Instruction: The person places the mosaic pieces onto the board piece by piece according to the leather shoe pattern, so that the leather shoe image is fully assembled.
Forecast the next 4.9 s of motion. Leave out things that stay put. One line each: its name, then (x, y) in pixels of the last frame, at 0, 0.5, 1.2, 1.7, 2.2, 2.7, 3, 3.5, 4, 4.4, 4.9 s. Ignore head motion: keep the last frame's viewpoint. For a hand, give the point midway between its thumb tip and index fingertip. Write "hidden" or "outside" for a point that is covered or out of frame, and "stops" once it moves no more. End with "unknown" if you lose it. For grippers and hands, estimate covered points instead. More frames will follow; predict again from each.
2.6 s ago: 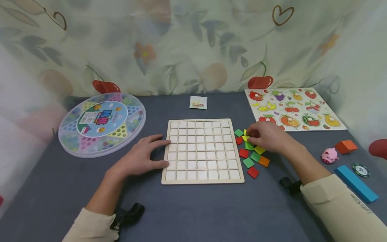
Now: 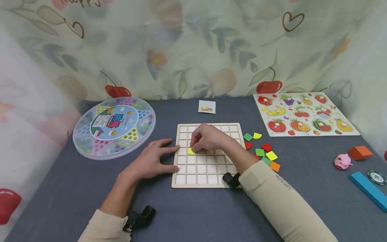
yellow curved mosaic tile: (257, 136) (257, 136) (257, 136) (257, 136) (256, 136) (256, 136) (256, 134) (225, 140) (209, 149) stops
right hand: (193, 148) (192, 149) (193, 150) (208, 146) (245, 136) (253, 136) (254, 133) (223, 137) (208, 147) stops

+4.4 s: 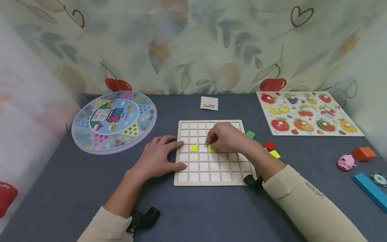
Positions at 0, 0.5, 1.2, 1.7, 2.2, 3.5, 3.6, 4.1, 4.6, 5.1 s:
yellow square mosaic tile: (275, 154) (275, 154) (275, 154) (275, 155) (279, 154) (205, 157) stops
right hand: (209, 146) (210, 146) (242, 145) (270, 154) (272, 151) (204, 152) (203, 153) (203, 155) (204, 154) (241, 151)

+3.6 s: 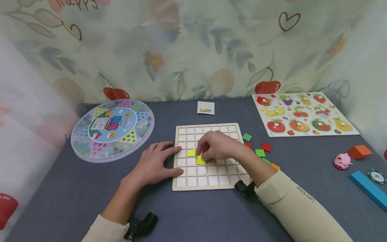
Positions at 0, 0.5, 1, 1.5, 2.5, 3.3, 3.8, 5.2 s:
orange square mosaic tile: (276, 166) (276, 166) (276, 166) (276, 166) (274, 166) (224, 152) (200, 159) (190, 161)
right hand: (201, 157) (200, 158) (201, 157) (238, 153) (268, 165) (222, 150) (199, 155) (191, 160)

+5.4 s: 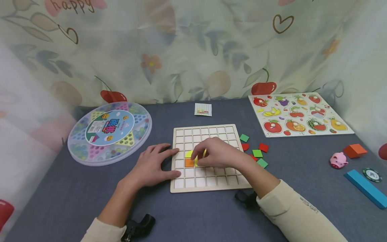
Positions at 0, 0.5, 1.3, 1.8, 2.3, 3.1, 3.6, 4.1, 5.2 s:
green square mosaic tile: (256, 169) (256, 169) (257, 169) (221, 162) (194, 169) (189, 173) stops
red square mosaic tile: (254, 158) (254, 158) (254, 158) (254, 158) (254, 158) (254, 158) (252, 159) (251, 160) (237, 155)
right hand: (196, 161) (232, 157) (253, 167) (219, 159) (194, 165) (189, 169) (210, 160) (245, 156) (233, 153)

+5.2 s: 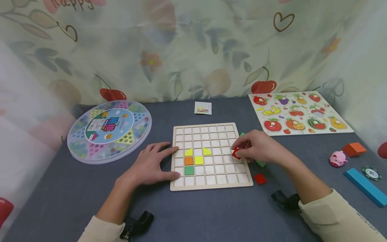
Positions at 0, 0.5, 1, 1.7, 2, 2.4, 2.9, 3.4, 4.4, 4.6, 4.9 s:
red square mosaic tile: (236, 153) (208, 161) (199, 169) stops
red square mosaic tile: (261, 179) (261, 179) (261, 179) (261, 179) (261, 179) (261, 179) (261, 179) (241, 164) (209, 170) stops
right hand: (233, 152) (207, 158) (198, 165) (202, 166) (218, 166) (247, 173) (257, 179) (238, 162) (209, 167) (208, 166) (213, 166)

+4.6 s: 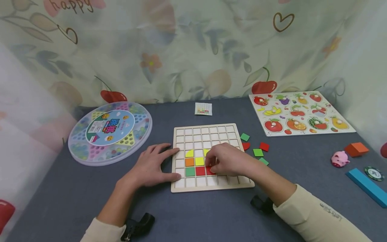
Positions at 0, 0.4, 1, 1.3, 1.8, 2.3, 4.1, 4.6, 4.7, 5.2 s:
green square mosaic tile: (264, 161) (263, 162) (263, 162) (263, 163) (262, 163) (236, 161) (260, 167) stops
lime green square mosaic tile: (258, 153) (258, 153) (258, 153) (258, 153) (258, 153) hidden hidden (257, 151) (254, 150) (228, 161)
right hand: (209, 167) (214, 167) (248, 160) (258, 162) (257, 163) (234, 159) (253, 160) (252, 151) (251, 150) (226, 159)

